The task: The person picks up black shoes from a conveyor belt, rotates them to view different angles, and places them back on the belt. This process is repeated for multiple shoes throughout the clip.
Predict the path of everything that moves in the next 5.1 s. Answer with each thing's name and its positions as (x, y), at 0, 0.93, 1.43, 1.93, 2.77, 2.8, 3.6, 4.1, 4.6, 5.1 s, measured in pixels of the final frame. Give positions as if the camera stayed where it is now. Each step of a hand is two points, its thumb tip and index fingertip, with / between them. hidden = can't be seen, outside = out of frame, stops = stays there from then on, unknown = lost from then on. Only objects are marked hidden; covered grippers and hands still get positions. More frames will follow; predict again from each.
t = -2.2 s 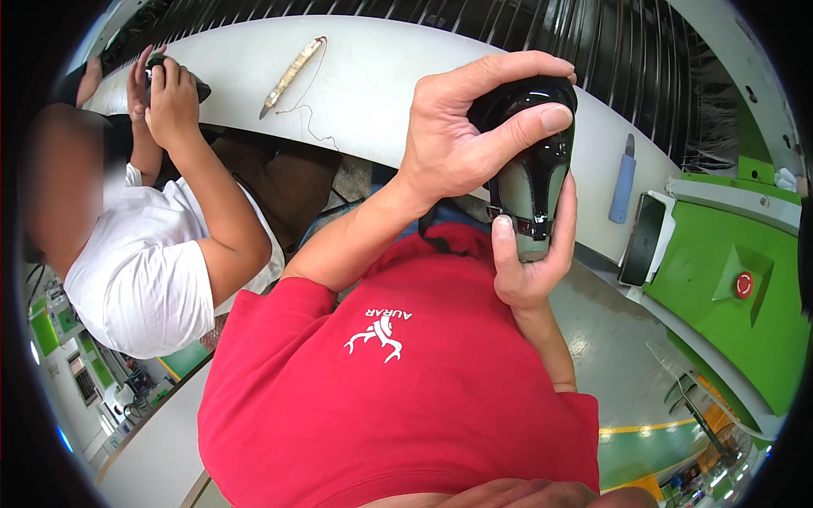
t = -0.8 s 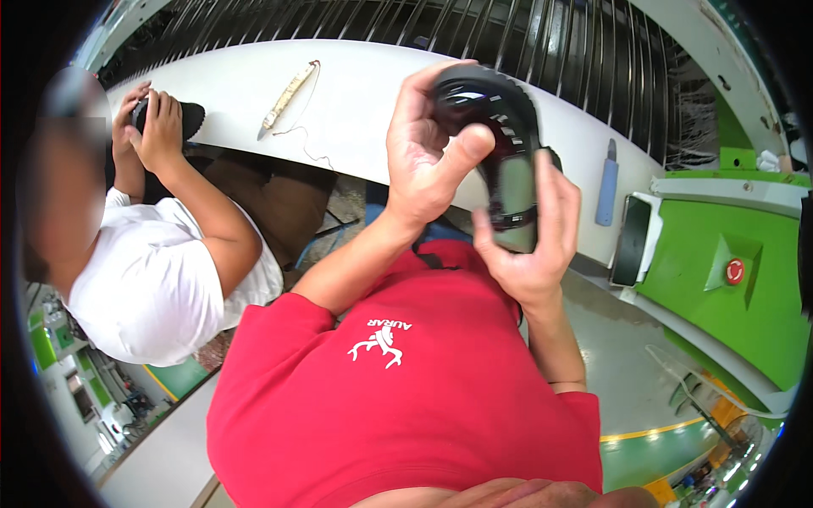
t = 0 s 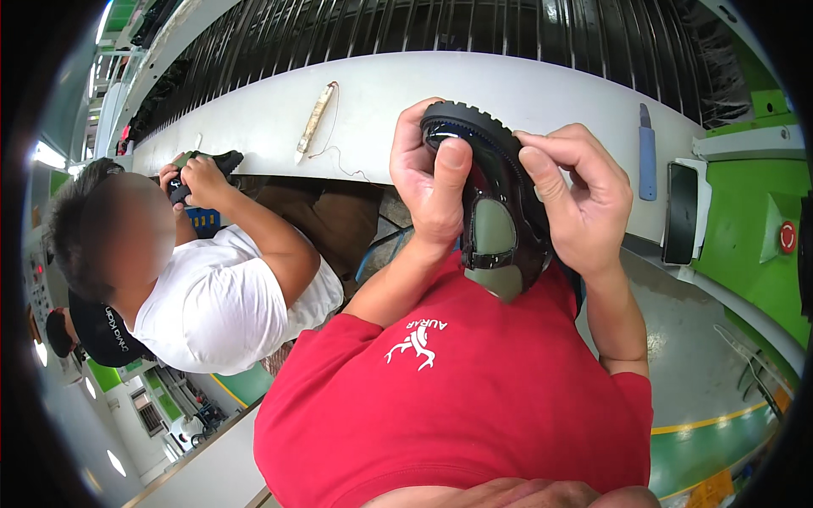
black patent strap shoe with sole on green last: (493, 197) (521, 181) (569, 153) (531, 103) (529, 117) (530, 116) (524, 100) (513, 147) (509, 138) (524, 143)
left hand: (453, 148)/(446, 105) (524, 156)/(506, 93) (558, 184)/(539, 66) (540, 133)/(508, 60) (524, 156)/(508, 78) (527, 156)/(509, 80) (533, 145)/(524, 72) (477, 172)/(481, 103) (522, 181)/(491, 98) (518, 176)/(499, 92)
right hand: (522, 157)/(522, 142) (566, 233)/(583, 199) (594, 187)/(593, 126) (613, 69)/(552, 44) (586, 76)/(535, 67) (586, 77)/(537, 68) (532, 103)/(540, 55) (543, 168)/(544, 133) (539, 157)/(541, 148) (538, 164)/(553, 87)

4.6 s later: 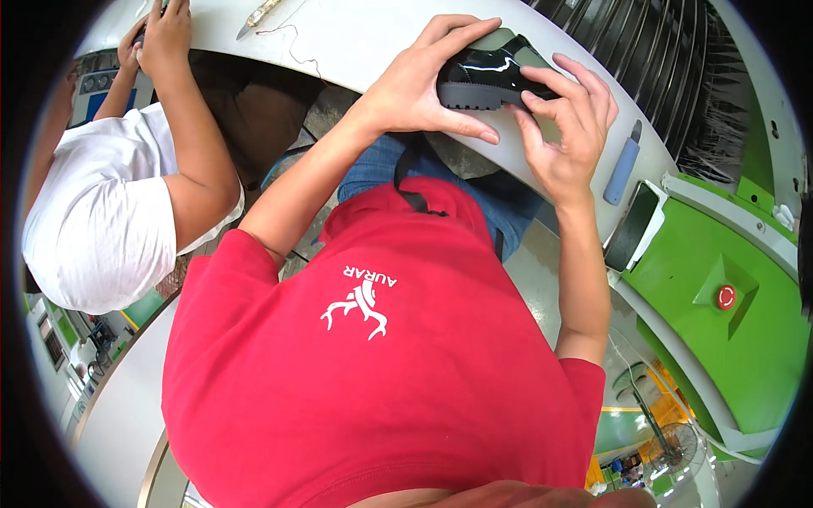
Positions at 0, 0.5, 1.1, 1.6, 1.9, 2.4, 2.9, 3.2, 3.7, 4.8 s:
black patent strap shoe with sole on green last: (498, 76) (515, 87) (547, 102) (514, 71) (521, 92) (515, 89) (516, 91) (515, 90) (518, 91) hidden
left hand: (494, 126)/(501, 29) (490, 119)/(515, 27) (534, 124)/(561, 78) (540, 107)/outside (498, 110)/(512, 39) (497, 104)/(506, 37) (508, 112)/(504, 45) (502, 109)/(504, 45) (484, 94)/(502, 49) (495, 73)/(497, 48)
right hand: (519, 108)/(530, 101) (516, 116)/(577, 53) (536, 127)/(578, 92) (524, 141)/(607, 79) (527, 135)/(603, 90) (519, 133)/(608, 92) (520, 136)/(608, 95) (521, 137)/(606, 90) (534, 129)/(599, 92) unknown

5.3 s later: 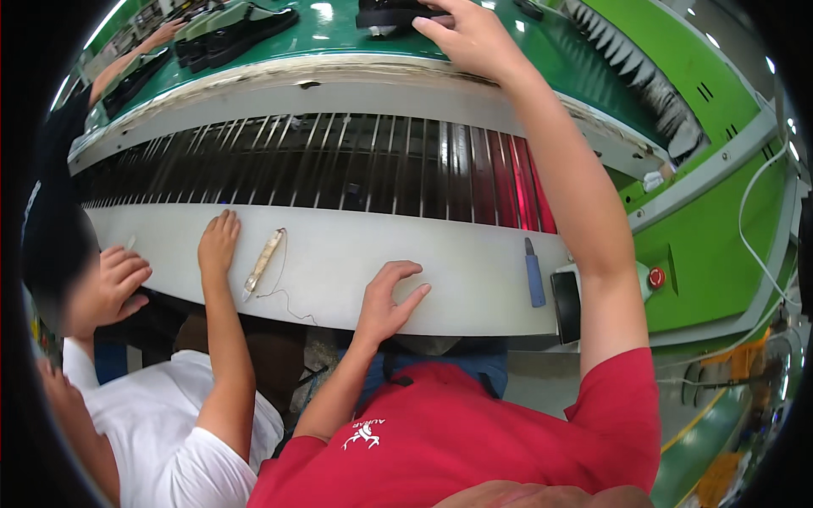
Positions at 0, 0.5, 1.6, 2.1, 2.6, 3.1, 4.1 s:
black patent strap shoe with sole on green last: (400, 14) (437, 47) (436, 13) (438, 24) stops
black rubber shoe sole: hidden hidden (582, 49) (446, 215) (423, 253) (427, 240) (451, 277)
black patent shoe upper on green last: hidden (565, 193) (565, 193) (565, 193) (559, 184) (491, 245) (495, 267)
left hand: (425, 288)/(419, 271) (433, 294)/(427, 282) (410, 11)/outside (457, 193)/(447, 168) (420, 235)/(417, 228) (415, 195)/(414, 183) (448, 215)/(449, 203)
right hand: (423, 25)/(430, 5) (636, 90)/(648, 88) (620, 55)/(627, 50) (488, 165)/(489, 144) (551, 195)/(564, 181) (485, 315)/(470, 299) (742, 136)/(701, 138)

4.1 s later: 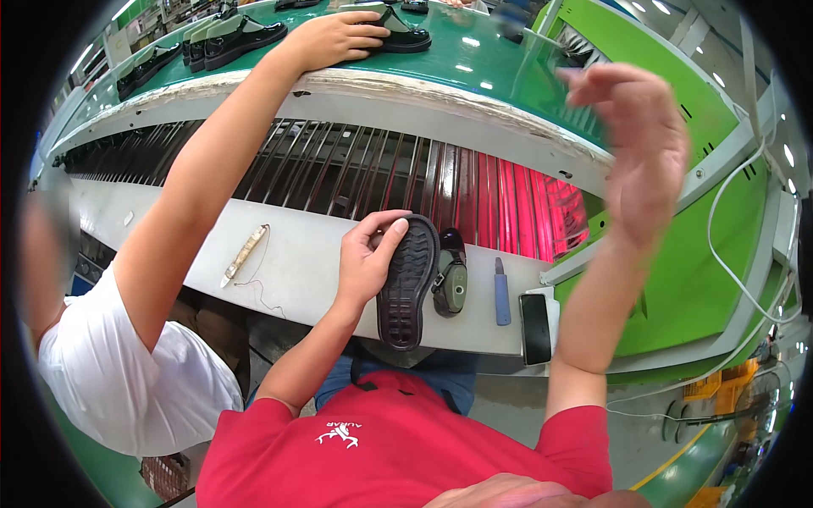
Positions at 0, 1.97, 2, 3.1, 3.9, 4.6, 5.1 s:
black rubber shoe sole: (406, 282) (414, 267) (416, 266) (412, 293) (428, 221) (416, 255) (412, 280)
left hand: (408, 222)/(412, 212) (414, 219)/(414, 205) (415, 219)/(414, 204) (414, 236)/(413, 224) (451, 152)/(435, 111) (421, 205)/(418, 184) (414, 229)/(413, 218)
right hand: (682, 114)/(632, 121) (466, 233)/(495, 147) (455, 227)/(483, 154) (557, 170)/(496, 179) (573, 99)/(615, 45) (440, 208)/(448, 191) (456, 259)/(478, 229)

